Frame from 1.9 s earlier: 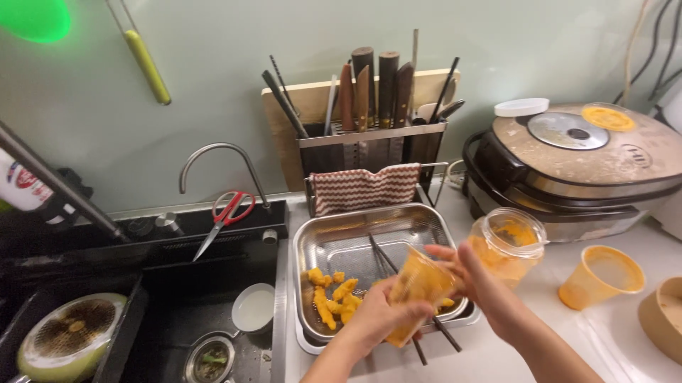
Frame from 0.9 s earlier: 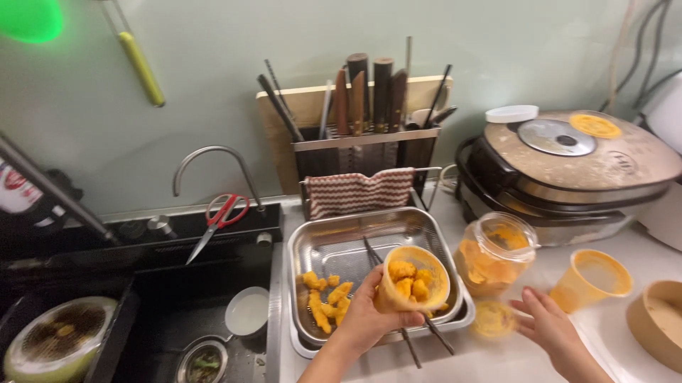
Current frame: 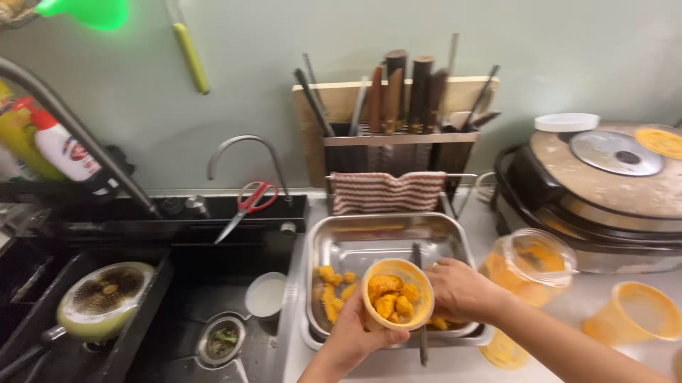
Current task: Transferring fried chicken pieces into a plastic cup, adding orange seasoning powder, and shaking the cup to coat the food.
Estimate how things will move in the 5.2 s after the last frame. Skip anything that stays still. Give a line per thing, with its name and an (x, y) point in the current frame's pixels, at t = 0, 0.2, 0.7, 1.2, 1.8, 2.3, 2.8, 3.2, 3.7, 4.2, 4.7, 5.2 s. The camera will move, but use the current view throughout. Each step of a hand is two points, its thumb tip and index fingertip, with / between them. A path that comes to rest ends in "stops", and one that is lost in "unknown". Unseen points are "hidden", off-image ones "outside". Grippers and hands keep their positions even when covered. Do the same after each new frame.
clear plastic cup: (396, 297) (453, 309) outside outside outside outside outside outside outside outside outside outside
pair of dark chopsticks: (422, 309) (624, 281) outside outside outside outside outside outside outside outside outside outside
left hand: (406, 336)/(390, 279) (469, 357)/(451, 296) outside outside outside outside outside outside outside outside outside outside
right hand: (430, 312)/(424, 302) (497, 280)/(494, 268) outside outside outside outside outside outside outside outside outside outside

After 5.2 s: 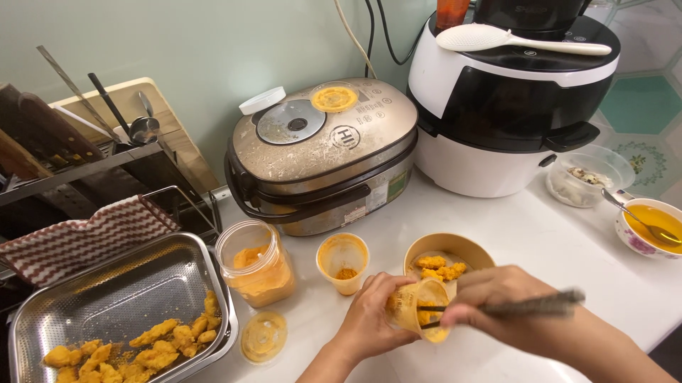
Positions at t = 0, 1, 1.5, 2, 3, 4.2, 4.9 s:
clear plastic cup: (419, 309) (410, 289) (402, 293) (418, 298) (422, 304) (406, 294) (415, 313)
pair of dark chopsticks: (501, 309) (542, 282) (551, 267) (507, 317) (500, 317) (546, 280) (496, 330)
left hand: (420, 339)/(414, 282) (422, 320)/(400, 270) (414, 326)/(391, 276) (425, 335)/(414, 275) (431, 342)/(423, 279) (414, 330)/(399, 272) (422, 347)/(416, 284)
right hand: (452, 323)/(459, 321) (496, 285)/(486, 278) (519, 246)/(512, 267) (458, 330)/(454, 310) (445, 321)/(447, 312) (550, 248)/(505, 274) (444, 329)/(444, 318)

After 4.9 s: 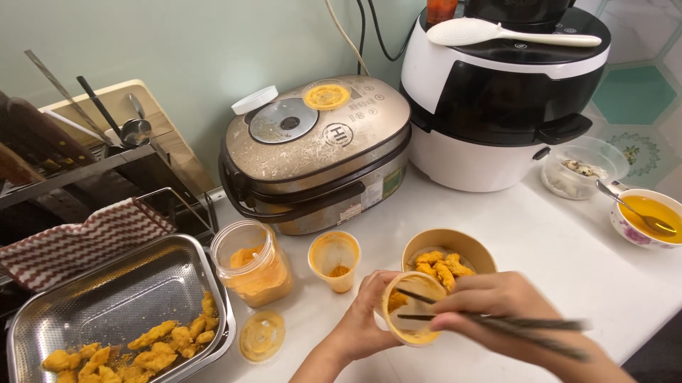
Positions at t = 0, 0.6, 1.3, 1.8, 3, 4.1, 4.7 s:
clear plastic cup: (411, 307) (383, 277) (340, 248) (67, 274) outside outside outside
pair of dark chopsticks: (490, 321) (546, 255) (529, 252) (344, 276) (179, 314) (117, 351) (139, 297)
left hand: (419, 341)/(411, 279) (386, 322)/(356, 254) (334, 275)/(324, 234) (70, 286)/(73, 247) outside outside outside
right hand: (439, 322)/(439, 311) (536, 229)/(521, 246) (573, 231)/(555, 241) (378, 265)/(369, 263) (149, 317)/(176, 321) (86, 359)/(100, 359) (127, 271)/(135, 292)

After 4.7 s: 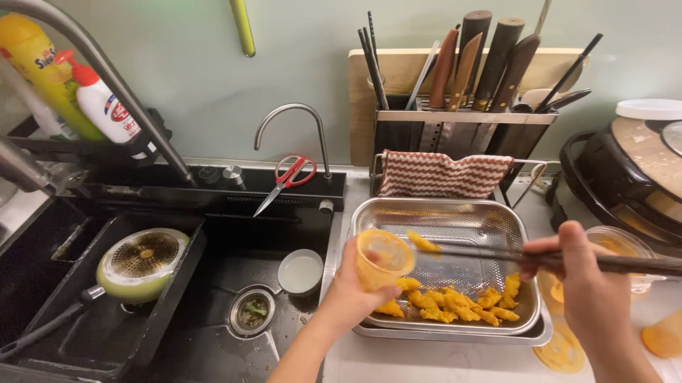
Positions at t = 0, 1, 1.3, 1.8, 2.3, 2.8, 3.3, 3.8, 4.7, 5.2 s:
clear plastic cup: (382, 264) (402, 263) (384, 251) (417, 268) (397, 259) (421, 267) (403, 257) (427, 271) (396, 258) (417, 268)
pair of dark chopsticks: (549, 259) (544, 249) (546, 282) (572, 255) (544, 288) (574, 253) (578, 278) (575, 256) (570, 270) (548, 259)
left hand: (398, 291)/(372, 240) (423, 288)/(396, 238) (410, 273)/(380, 232) (435, 296)/(409, 244) (420, 285)/(390, 236) (446, 298)/(414, 239) (428, 282)/(398, 235) (450, 300)/(423, 243) (415, 284)/(390, 233) (436, 301)/(415, 239)
right hand: (561, 232)/(528, 249) (544, 228)/(512, 238) (513, 264)/(518, 281) (611, 225)/(565, 244) (515, 269)/(509, 285) (578, 228)/(540, 238) (551, 260)/(553, 267) (591, 222)/(562, 235) (544, 246)/(525, 263) (541, 240)/(520, 245)

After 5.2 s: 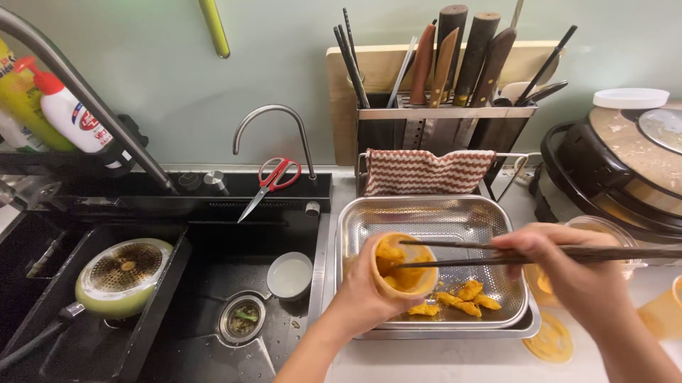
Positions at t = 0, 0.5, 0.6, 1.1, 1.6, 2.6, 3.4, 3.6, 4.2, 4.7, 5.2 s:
clear plastic cup: (404, 268) (407, 273) (399, 268) (380, 257) (401, 269) (403, 267) (583, 294) (562, 281) (581, 286) (592, 289) (560, 280)
pair of dark chopsticks: (533, 254) (522, 303) (536, 286) (486, 292) (538, 257) (448, 302) (428, 295) stops
white plastic spoon: hidden hidden hidden hidden hidden hidden hidden hidden (655, 239) outside (656, 237)
left hand: (424, 301)/(401, 239) (427, 308)/(409, 247) (419, 297)/(400, 242) (405, 285)/(379, 237) (423, 298)/(393, 241) (426, 283)/(402, 238) (624, 320)/(571, 265) (602, 304)/(553, 261) (622, 315)/(565, 260) (635, 318)/(579, 266) (597, 300)/(548, 256)
right hand: (525, 234)/(505, 240) (470, 312)/(464, 289) (498, 280)/(489, 267) (454, 279)/(463, 291) (558, 228)/(518, 245) (453, 296)/(428, 279) (598, 242)/(595, 238) (608, 241)/(602, 239) outside outside (680, 231)/(669, 224)

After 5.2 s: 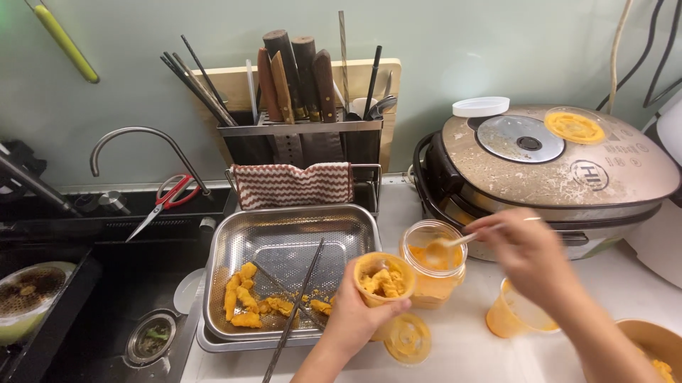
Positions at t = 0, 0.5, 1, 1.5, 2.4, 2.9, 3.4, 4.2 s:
clear plastic cup: (384, 284) (382, 283) (394, 282) (397, 283) (420, 336) (461, 359) (456, 355) (446, 356)
round clear cup lid: (408, 338) (408, 338) (408, 338) (408, 338) (444, 345) (465, 349) (457, 345) (450, 348)
white plastic spoon: (467, 238) (449, 249) (453, 254) (437, 254) hidden hidden hidden hidden
left hand: (407, 302)/(380, 262) (405, 300)/(379, 260) (420, 304)/(392, 259) (420, 303)/(395, 260) (444, 376)/(409, 304) outside/(443, 317) (445, 350)/(435, 332) (428, 327)/(432, 325)
right hand: (484, 232)/(476, 226) (463, 240)/(455, 240) (502, 246)/(488, 239) (483, 264)/(471, 255) (448, 366)/(450, 349) (502, 338)/(494, 333) (471, 329)/(472, 316) (441, 376)/(446, 305)

